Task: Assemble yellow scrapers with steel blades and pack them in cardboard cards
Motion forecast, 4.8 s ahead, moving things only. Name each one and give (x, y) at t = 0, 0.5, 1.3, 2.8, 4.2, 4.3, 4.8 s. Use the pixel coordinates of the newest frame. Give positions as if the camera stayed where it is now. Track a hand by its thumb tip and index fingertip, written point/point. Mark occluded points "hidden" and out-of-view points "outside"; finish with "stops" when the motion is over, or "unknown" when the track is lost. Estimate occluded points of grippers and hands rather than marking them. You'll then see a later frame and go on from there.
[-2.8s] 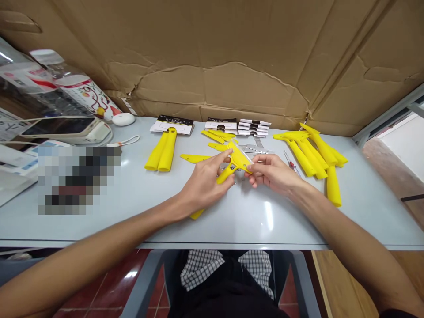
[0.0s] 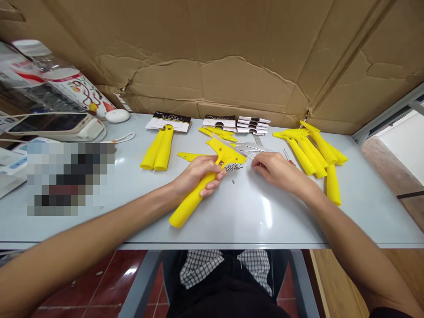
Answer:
yellow scraper: (205, 182) (210, 191) (214, 194) (207, 187) stops
steel scraper blade: (252, 168) (233, 154) (235, 157) (229, 148) stops
clear-handled screwdriver with red collar: (291, 163) (291, 163) (291, 163) (294, 166) (267, 160) stops
left hand: (225, 169)/(216, 172) (231, 179)/(226, 184) (235, 188)/(225, 190) (225, 173)/(217, 181) (227, 171)/(216, 175) stops
right hand: (257, 168)/(255, 174) (243, 171)/(248, 174) (246, 172)/(242, 174) (286, 165)/(294, 164) (261, 159)/(258, 165) stops

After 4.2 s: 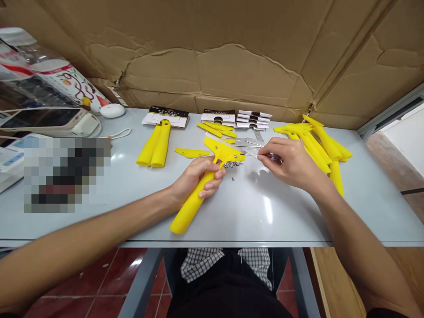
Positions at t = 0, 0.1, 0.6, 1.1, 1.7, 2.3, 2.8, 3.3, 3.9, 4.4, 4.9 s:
clear-handled screwdriver with red collar: (268, 156) (268, 156) (267, 157) (265, 159) (262, 163) (262, 157) (263, 158) (266, 157) (263, 157) (262, 158) (259, 155)
right hand: (261, 155)/(259, 161) (261, 156)/(259, 160) (263, 158)/(258, 162) (262, 157)/(260, 164) (259, 161)/(261, 169) (259, 156)/(260, 156) (261, 156)/(263, 158) (264, 152)/(270, 161) (266, 150)/(262, 155) (264, 152)/(263, 157) (261, 157)/(259, 161)

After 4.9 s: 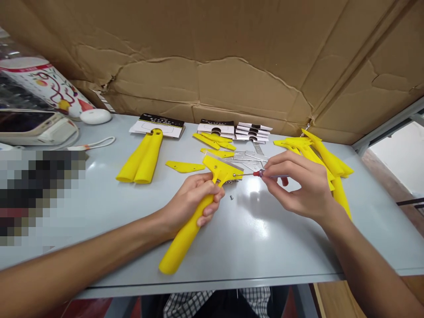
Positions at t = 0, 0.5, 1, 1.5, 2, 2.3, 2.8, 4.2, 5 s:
left hand: (226, 190)/(215, 199) (229, 189)/(213, 199) (231, 188)/(213, 200) (232, 193)/(214, 201) stops
right hand: (266, 176)/(265, 182) (269, 177)/(264, 175) (266, 172)/(266, 175) (262, 178)/(269, 183) (259, 178)/(270, 184) (263, 182)/(264, 180) (268, 183)/(263, 185) (261, 182)/(260, 173) (260, 181)/(267, 182)

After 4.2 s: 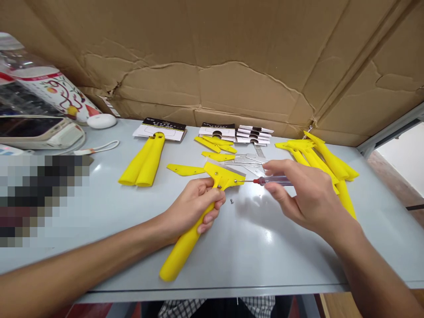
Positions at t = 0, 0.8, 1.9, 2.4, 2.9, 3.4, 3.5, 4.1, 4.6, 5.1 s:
right hand: (261, 186)/(260, 177) (260, 184)/(268, 186) (263, 180)/(268, 177) (267, 182)/(268, 180) (263, 180)/(269, 181) (261, 180)/(270, 178) (260, 177)/(276, 181) (260, 177)/(283, 188) (260, 181)/(271, 186) (278, 178)/(263, 185)

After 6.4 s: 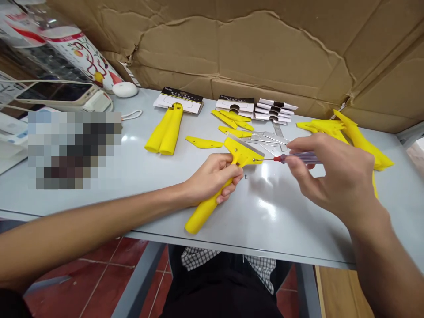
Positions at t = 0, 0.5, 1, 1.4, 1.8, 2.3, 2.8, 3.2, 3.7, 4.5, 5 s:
clear-handled screwdriver with red collar: (288, 159) (289, 172) (288, 167) (288, 164) (288, 163) stops
right hand: (286, 157)/(286, 155) (285, 173)/(281, 178) unknown

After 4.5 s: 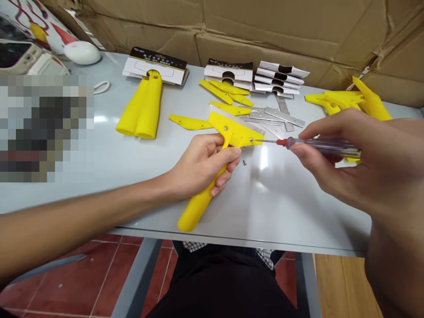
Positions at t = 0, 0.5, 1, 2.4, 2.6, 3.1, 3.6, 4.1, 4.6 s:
right hand: (301, 140)/(305, 144) (298, 143)/(306, 147) (302, 143)/(309, 145) (296, 141)/(308, 146) (300, 148)/(306, 148) (300, 143)/(312, 146) (302, 141)/(311, 144) (295, 143)/(306, 141) (290, 142)/(310, 149)

